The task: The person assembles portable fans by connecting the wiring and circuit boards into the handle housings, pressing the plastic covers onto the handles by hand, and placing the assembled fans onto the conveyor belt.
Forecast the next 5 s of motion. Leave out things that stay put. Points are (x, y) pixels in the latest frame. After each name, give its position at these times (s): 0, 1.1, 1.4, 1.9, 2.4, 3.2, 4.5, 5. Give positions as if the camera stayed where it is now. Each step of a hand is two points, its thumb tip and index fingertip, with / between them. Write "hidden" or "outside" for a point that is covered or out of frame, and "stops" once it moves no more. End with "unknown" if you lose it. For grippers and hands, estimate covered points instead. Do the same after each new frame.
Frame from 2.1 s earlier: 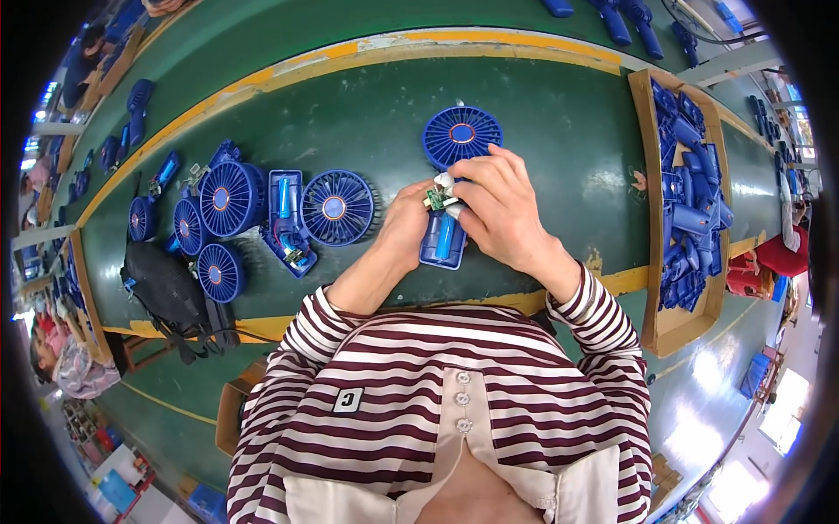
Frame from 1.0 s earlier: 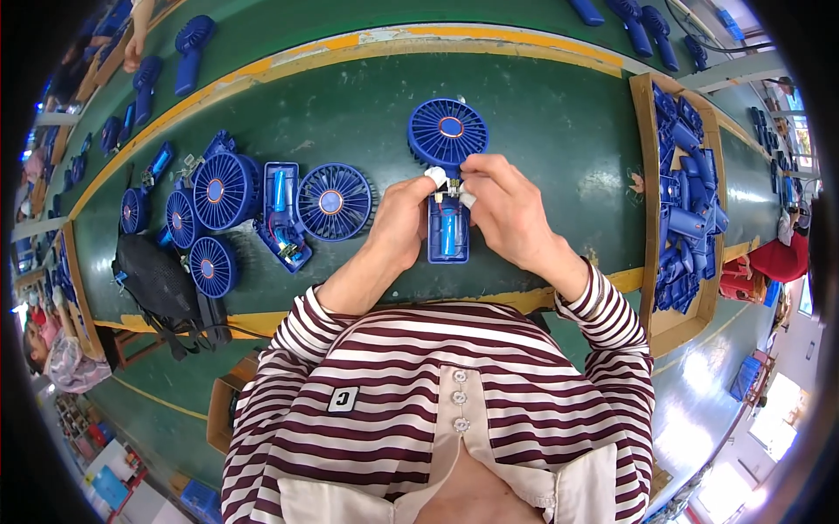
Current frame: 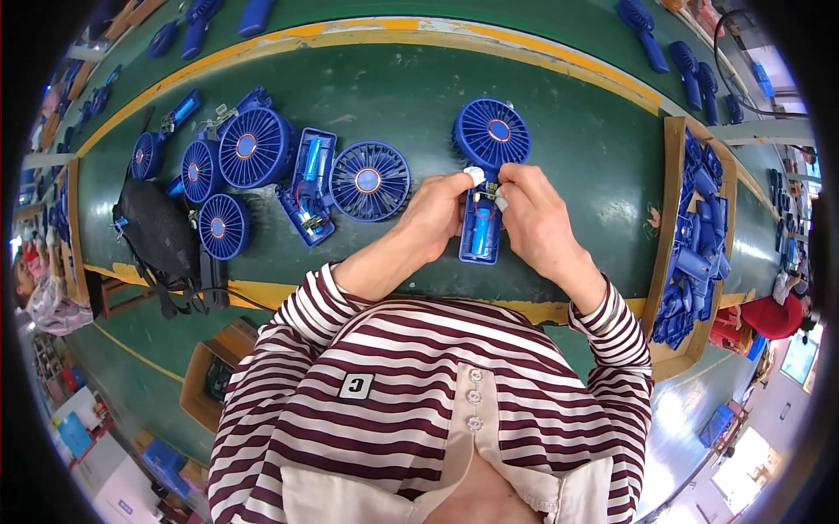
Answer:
blue handheld fan: (488, 161) (491, 166) (471, 143) (466, 138) (480, 147) (493, 152) (499, 171) (470, 160)
left hand: (471, 174)/(487, 183) (488, 187)/(496, 192) (483, 169)/(489, 165) (481, 164)/(487, 157) (487, 175)/(493, 170) (498, 183)/(500, 178) (477, 196)/(488, 189) (472, 192)/(482, 191)
right hand: (514, 205)/(507, 189) (506, 207)/(506, 201) (517, 203)/(533, 169) (482, 254)/(506, 201) (516, 254)/(511, 219) (530, 237)/(541, 182) (517, 268)/(502, 230) (690, 247)/(701, 272)

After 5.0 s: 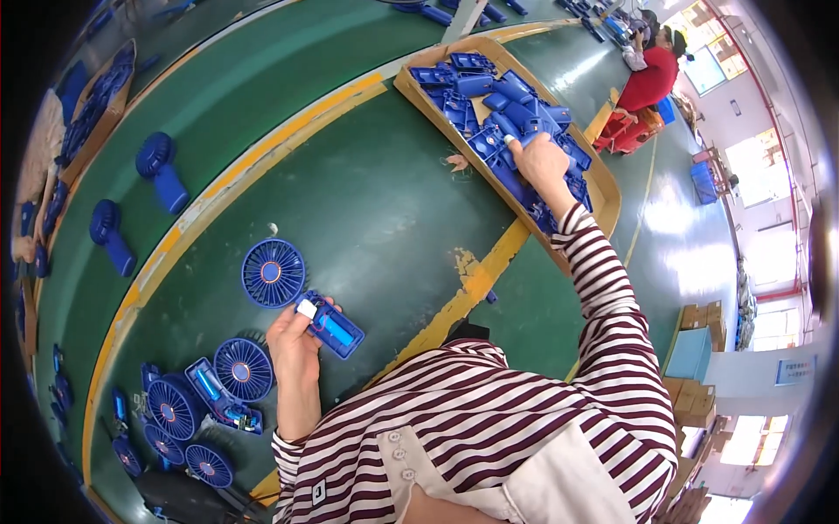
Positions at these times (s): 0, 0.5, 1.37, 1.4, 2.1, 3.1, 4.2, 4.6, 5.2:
blue handheld fan: (287, 290) (298, 284) (299, 278) (298, 278) (297, 278) (285, 279) (288, 282) (288, 257) (172, 159)
blue plastic handle cover: hidden (506, 129) (308, 330) (303, 336) (274, 348) (272, 343) (279, 347) (267, 341) (127, 227)
left hand: (308, 309)/(316, 298) (311, 303)/(322, 292) (300, 292)/(318, 288) (296, 291)/(316, 288) (284, 290)/(317, 283) (301, 291)/(312, 281) (322, 302)/(316, 280) (264, 290)/(308, 266) (316, 280)/(321, 271)
right hand: (512, 142)/(543, 144) (505, 139)/(523, 127) (367, 317)/(353, 273) (363, 321)/(349, 276) (344, 327)/(331, 283) (332, 320)/(330, 309) (336, 319)/(329, 309) (327, 290)/(319, 296) (192, 195)/(198, 150)

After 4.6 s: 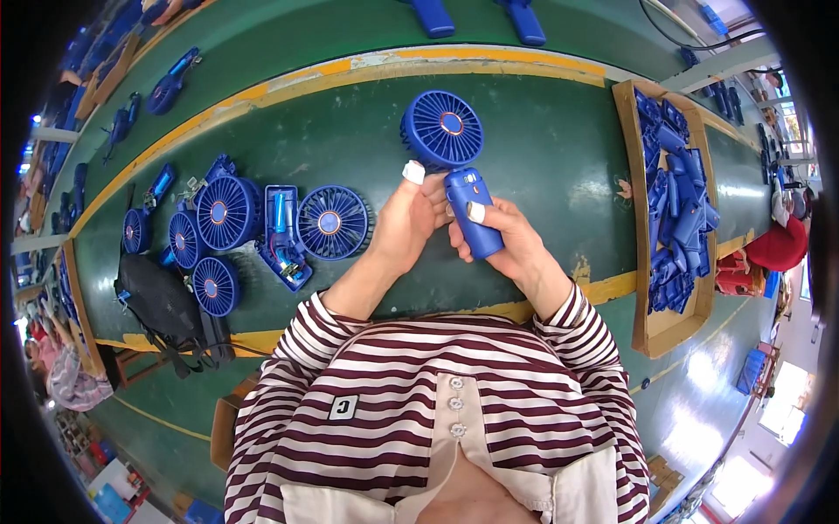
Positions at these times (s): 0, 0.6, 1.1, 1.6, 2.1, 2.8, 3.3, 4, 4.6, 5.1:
blue handheld fan: (454, 157) (377, 5) (394, 3) (394, 3) (394, 3) (394, 3) hidden hidden hidden hidden
blue plastic handle cover: (473, 214) (334, 14) (345, 5) (345, 5) (345, 5) (345, 5) hidden hidden hidden hidden
blue handheld fan: (169, 89) (169, 89) (169, 89) (169, 89) (213, 60) (468, 224) (468, 224) (543, 216) (518, 160) (475, 178)
left hand: (413, 168)/(462, 177) (457, 195)/(464, 191) (457, 204)/(461, 193) (253, 67)/(251, 61) (247, 54)/(245, 56) (402, 144)/(422, 129) (400, 278)/(400, 228) (422, 253)/(425, 230) (452, 207)/(453, 202) (463, 239)/(473, 214)
right hand: (472, 211)/(455, 209) (382, 45)/(412, 13) (391, 119)/(395, 87) (390, 125)/(396, 90) (389, 125)/(394, 89) (559, 125)/(548, 112) (514, 256)/(538, 201) (553, 233)/(592, 171) (547, 107)/(533, 86) (476, 113)/(465, 117)

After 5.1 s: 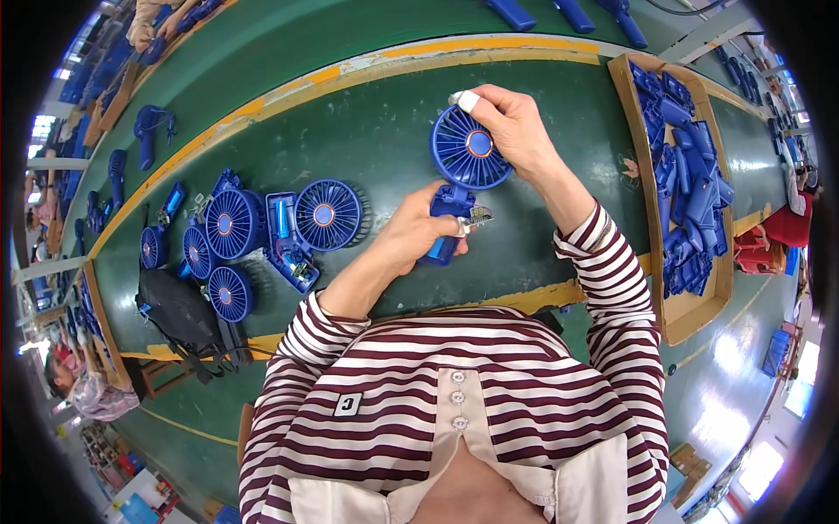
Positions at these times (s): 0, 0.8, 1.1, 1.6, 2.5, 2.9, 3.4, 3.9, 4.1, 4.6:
blue handheld fan: (465, 166) (444, 157) (437, 164) (438, 168) (428, 166) (423, 166) (424, 165) (426, 170) (427, 172) (429, 176)
left hand: (462, 229)/(471, 203) (442, 178)/(447, 191) (435, 183)/(446, 190) (433, 181)/(448, 185) (418, 175)/(440, 176) (418, 171)/(443, 176) (420, 177)/(444, 183) (419, 189)/(438, 190) (437, 200)/(444, 203) (438, 205)/(446, 207)
right hand: (462, 101)/(453, 106) (481, 144)/(488, 118) (471, 208)/(469, 194) (468, 220)/(469, 211) (464, 193)/(457, 183) (465, 182)/(457, 175) (468, 190)/(457, 179) (460, 213)/(453, 196) (457, 216)/(452, 200) (459, 214)/(456, 205)

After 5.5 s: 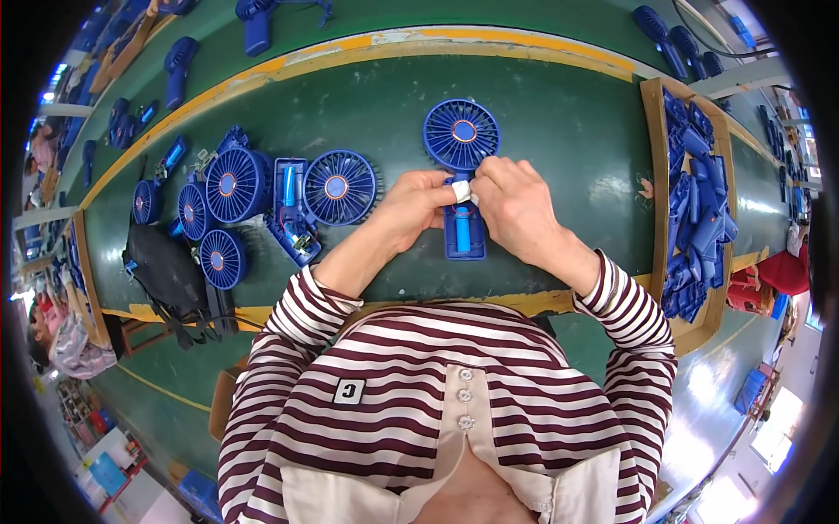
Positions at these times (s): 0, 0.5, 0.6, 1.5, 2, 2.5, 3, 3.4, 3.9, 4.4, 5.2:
blue handheld fan: (461, 161) (439, 138) (449, 136) (429, 122) (436, 125) (440, 126) (447, 130) (464, 167) (425, 144) (448, 148) (443, 152)
blue plastic handle cover: hidden hidden hidden hidden hidden hidden hidden hidden hidden (710, 225) (513, 195)
left hand: (465, 185)/(472, 188) (455, 167)/(462, 160) (454, 169)/(452, 169) (453, 151)/(460, 136) (460, 155)/(463, 140) (454, 155)/(459, 143) (459, 161)/(467, 151) (455, 199)/(451, 197) (429, 170)/(440, 164) (452, 174)/(464, 172) (446, 176)/(461, 172)
right hand: (486, 199)/(483, 193) (482, 181)/(487, 153) (480, 181)/(486, 153) (491, 187)/(488, 164) (498, 194)/(500, 184) (478, 230)/(483, 189) (481, 227)/(479, 190) (483, 267)/(465, 236) (700, 229)/(706, 227) (709, 233)/(719, 234) (506, 238)/(535, 180)

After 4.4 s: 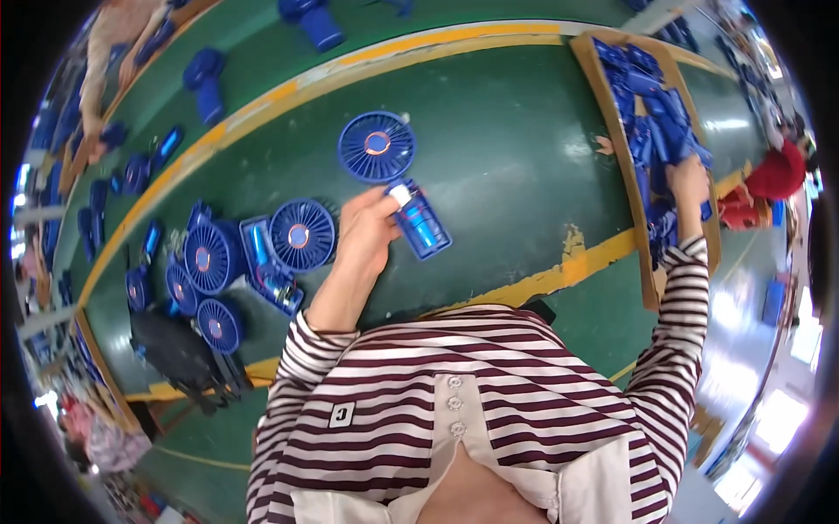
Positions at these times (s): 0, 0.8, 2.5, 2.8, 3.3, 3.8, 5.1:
blue plastic handle cover: (678, 159) (459, 198) (470, 194) (432, 224) (416, 223) (418, 224) (428, 223)
left hand: (399, 194)/(411, 188) (394, 198)/(408, 190) (397, 200)/(412, 193) (374, 187)/(404, 187) (377, 186)/(410, 185) (403, 191)/(417, 194) (420, 204)/(420, 179)
right hand: (679, 168)/(690, 165) (464, 241)/(476, 177) (469, 226)/(490, 173) (442, 253)/(448, 201) (428, 252)/(431, 202) (424, 256)/(429, 206) (416, 232)/(417, 221)

